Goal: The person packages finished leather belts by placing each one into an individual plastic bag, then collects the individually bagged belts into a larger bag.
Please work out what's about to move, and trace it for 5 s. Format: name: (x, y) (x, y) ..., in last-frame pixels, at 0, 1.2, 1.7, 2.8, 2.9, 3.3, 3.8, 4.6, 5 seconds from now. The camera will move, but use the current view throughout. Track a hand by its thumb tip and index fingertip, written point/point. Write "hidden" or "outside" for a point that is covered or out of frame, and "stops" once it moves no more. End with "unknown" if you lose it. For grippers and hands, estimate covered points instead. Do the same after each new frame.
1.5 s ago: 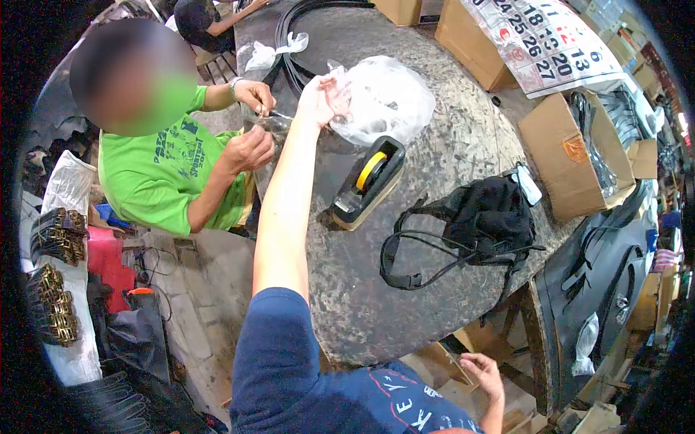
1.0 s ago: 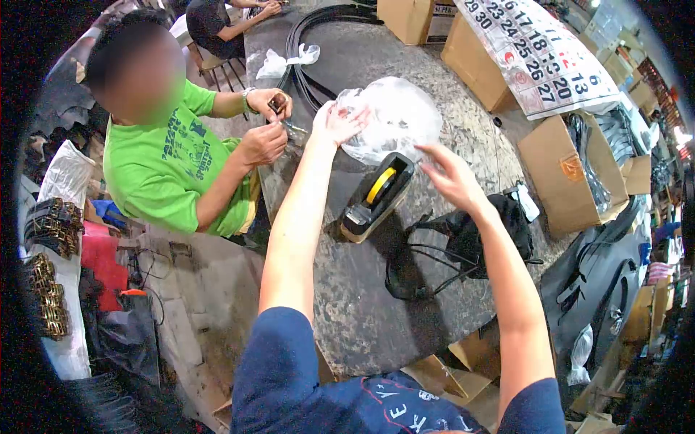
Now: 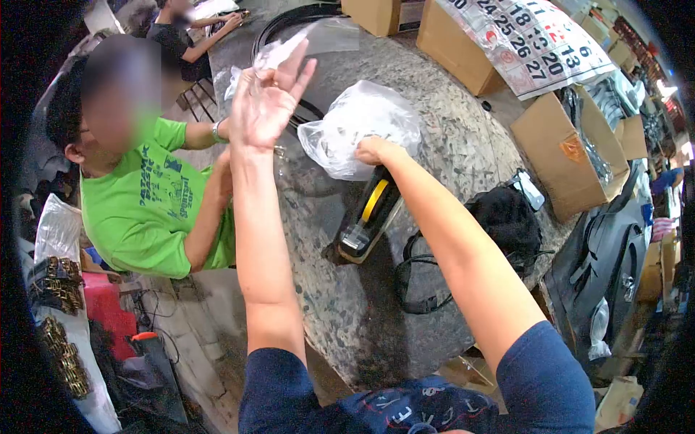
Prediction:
small clear plastic bag: (271, 60) (569, 414) outside (624, 363) (627, 359) (636, 322) (644, 266) stops
small clear plastic bag: (326, 38) (567, 405) outside (609, 382) (615, 372) (636, 327) (651, 241) (638, 206) (638, 206)
roll of clear tape: hidden hidden hidden hidden hidden hidden (664, 208) (648, 192) (648, 190)
left hand: (253, 66)/(256, 72) (577, 408)/(573, 410) outside (628, 356)/(625, 359) (631, 351)/(629, 354) (639, 314)/(638, 315) (644, 262)/(643, 263) stops
right hand: (360, 158)/(362, 156) (572, 423)/(572, 421) outside (612, 390)/(612, 390) (618, 381)/(618, 381) (643, 326)/(643, 322) (656, 244)/(657, 237) (642, 196)/(643, 194) (646, 195)/(645, 192)

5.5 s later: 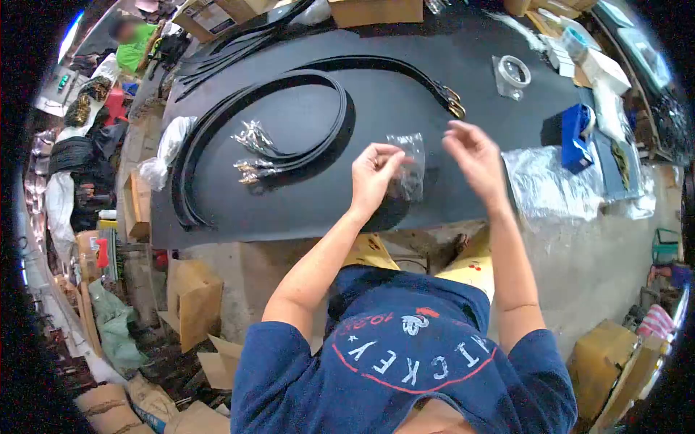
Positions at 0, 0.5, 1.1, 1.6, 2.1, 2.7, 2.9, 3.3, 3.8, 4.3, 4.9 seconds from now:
small clear plastic bag: (406, 166) (416, 200) (440, 199) (421, 174) (410, 170) (354, 164) (331, 164) (328, 159) (300, 161) (274, 142) (285, 131)
black belt with gold buckle: (364, 65) (364, 65) (364, 65) (364, 65) (364, 65) (368, 66) (364, 74) (356, 91) (341, 95) (337, 91) (347, 97)
left hand: (401, 156)/(399, 152) (381, 179)/(391, 188) (411, 184)/(415, 180) (410, 189)/(410, 190) (401, 181)/(400, 186) (350, 180)/(350, 183) (328, 179)/(335, 183) (329, 178)/(338, 176) (289, 164)/(301, 165) (279, 159)/(297, 153) (291, 156)/(313, 151)
right hand: (447, 142)/(450, 125) (430, 209)/(443, 181) (459, 184)/(455, 186) (432, 201)/(430, 193) (464, 212)/(470, 212) (455, 107)/(459, 95) (447, 133)/(447, 117) (425, 173)/(396, 157) (349, 189)/(342, 177) (321, 162)/(329, 148) (343, 162)/(341, 141)

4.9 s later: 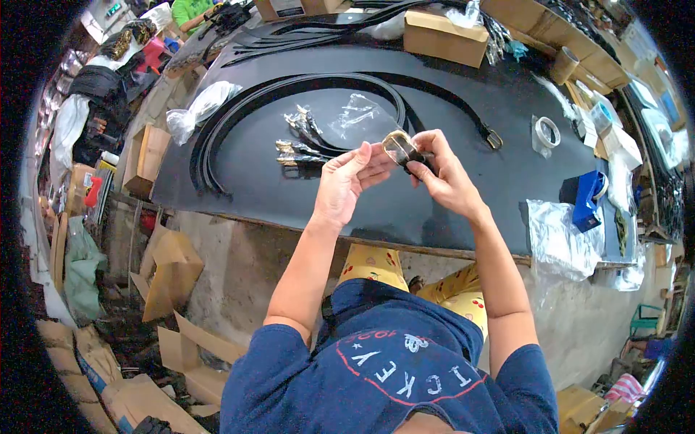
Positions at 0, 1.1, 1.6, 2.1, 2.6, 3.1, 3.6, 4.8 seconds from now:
small clear plastic bag: (364, 119) (371, 110) (397, 114) (484, 122) (518, 144) (514, 230) (512, 228) (506, 223)
black belt with gold buckle: (410, 113) (415, 107) (430, 137) (453, 122) (463, 133) (481, 160) (476, 156) (470, 150)
left hand: (364, 144)/(381, 148) (386, 142)/(383, 126) (411, 159)/(409, 140) (471, 162)/(475, 148) (501, 165)/(503, 156) (500, 221)/(507, 220) (499, 221)/(502, 220) (499, 210)/(500, 205)
right hand: (409, 165)/(414, 146) (431, 155)/(434, 152) (441, 153)/(443, 149) (476, 160)/(477, 157) (492, 176)/(495, 171) (513, 242)/(525, 221) (512, 243)/(516, 236) (521, 234)/(520, 227)

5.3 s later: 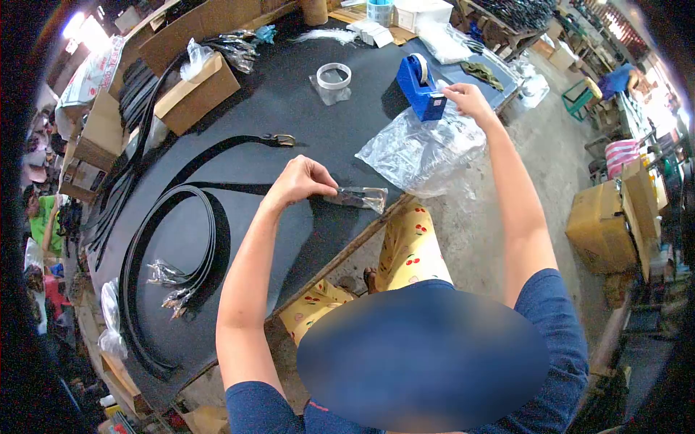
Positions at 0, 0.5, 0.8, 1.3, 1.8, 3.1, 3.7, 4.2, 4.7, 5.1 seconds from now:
small clear plastic bag: (361, 199) (361, 199) (363, 197) (362, 191) (362, 187) (349, 111) (346, 133) (335, 161) (343, 152) (350, 144)
black belt with gold buckle: (239, 188) (232, 185) (231, 182) (223, 181) (222, 180) (222, 165) (233, 178) (239, 186) (244, 188) (242, 183)
left hand: (331, 191)/(332, 185) (332, 194)/(334, 187) (332, 193)/(334, 187) (330, 187)/(330, 181) (329, 184)/(330, 180) (310, 129)/(308, 123) (319, 151)/(312, 131) (328, 170)/(319, 146) (328, 170)/(328, 156) (327, 160)/(327, 149)
right hand: (443, 91)/(446, 90) (432, 89)/(435, 93) (434, 88)/(435, 92) (441, 90)/(437, 93) (447, 100)/(441, 99) (429, 115)/(427, 120) (375, 152)/(388, 126) (334, 149)/(348, 145) (333, 157)/(348, 156) (343, 166)/(351, 166)

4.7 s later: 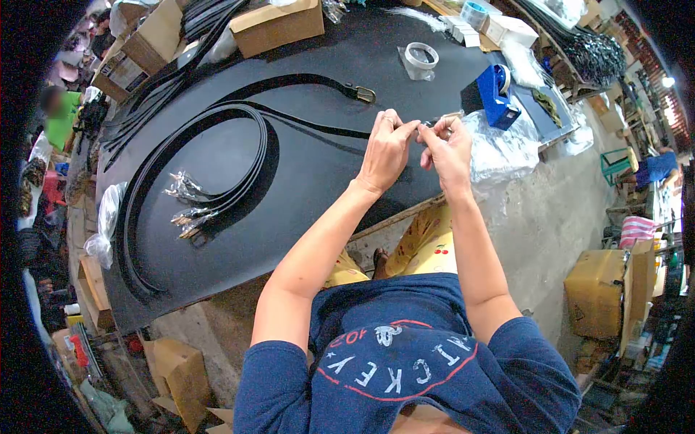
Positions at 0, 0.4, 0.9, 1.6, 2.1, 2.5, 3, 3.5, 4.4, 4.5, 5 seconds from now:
small clear plastic bag: (437, 123) (446, 118) (446, 119) (433, 171) (295, 239) (236, 219) (216, 231) stops
small clear plastic bag: (418, 65) (418, 65) (418, 65) (418, 65) (418, 65) (418, 65) (418, 65) (415, 63) (356, 140) (345, 141) (336, 152)
black belt with gold buckle: (309, 125) (311, 118) (308, 118) (292, 100) (297, 112) (286, 121) (276, 124) stops
left hand: (409, 135)/(415, 122) (416, 125)/(420, 115) (417, 133)/(423, 120) (395, 166)/(407, 157) (298, 219)/(306, 222) (238, 225)/(228, 209) (322, 189)/(319, 173) (336, 187)/(338, 177) (349, 155)/(361, 151) (340, 155)/(353, 150) (341, 171)/(345, 168)
right hand: (422, 125)/(436, 129) (427, 136)/(436, 138) (428, 134)/(441, 140) (407, 164)/(405, 158) (322, 223)/(310, 216) (344, 219)/(335, 213) (370, 98)/(378, 77) (419, 77)/(419, 70) (371, 185)/(368, 173) (380, 159)/(385, 140) (359, 174)/(357, 178)

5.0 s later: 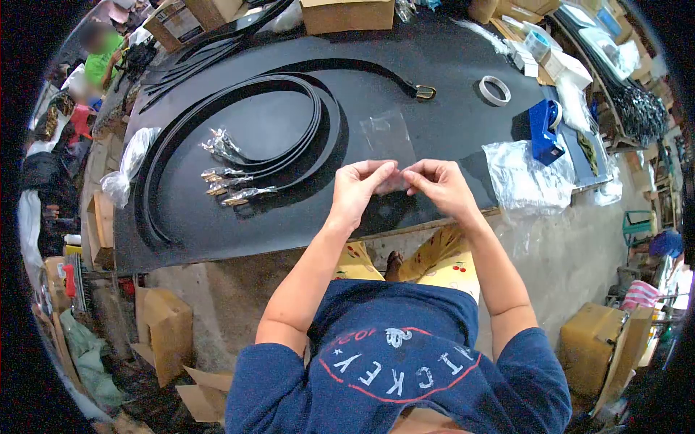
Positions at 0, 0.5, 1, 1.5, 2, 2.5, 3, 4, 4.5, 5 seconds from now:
small clear plastic bag: (388, 146) (366, 147) (367, 149) (366, 152) (356, 150) (358, 146) (354, 147) (285, 121) (294, 122) (295, 108)
black belt with gold buckle: (339, 64) (339, 64) (339, 64) (329, 63) (358, 87) (380, 105) (365, 99) (337, 96) (329, 90) (340, 94)
left hand: (390, 166)/(393, 164) (374, 166)/(378, 168) (370, 163)/(375, 167) (371, 169)/(376, 172) (360, 168)/(366, 167) (360, 165)/(367, 164) (357, 163)/(364, 161) (282, 133)/(300, 131) (324, 145)/(321, 126) (325, 141)/(306, 116)
right hand: (407, 174)/(403, 177) (389, 173)/(392, 177) (418, 172)/(407, 159) (417, 85)/(399, 88) (447, 147)/(436, 140) (449, 160)/(449, 157) (439, 171)/(429, 166) (338, 142)/(344, 131) (343, 152)/(345, 96) (360, 129)/(360, 114)

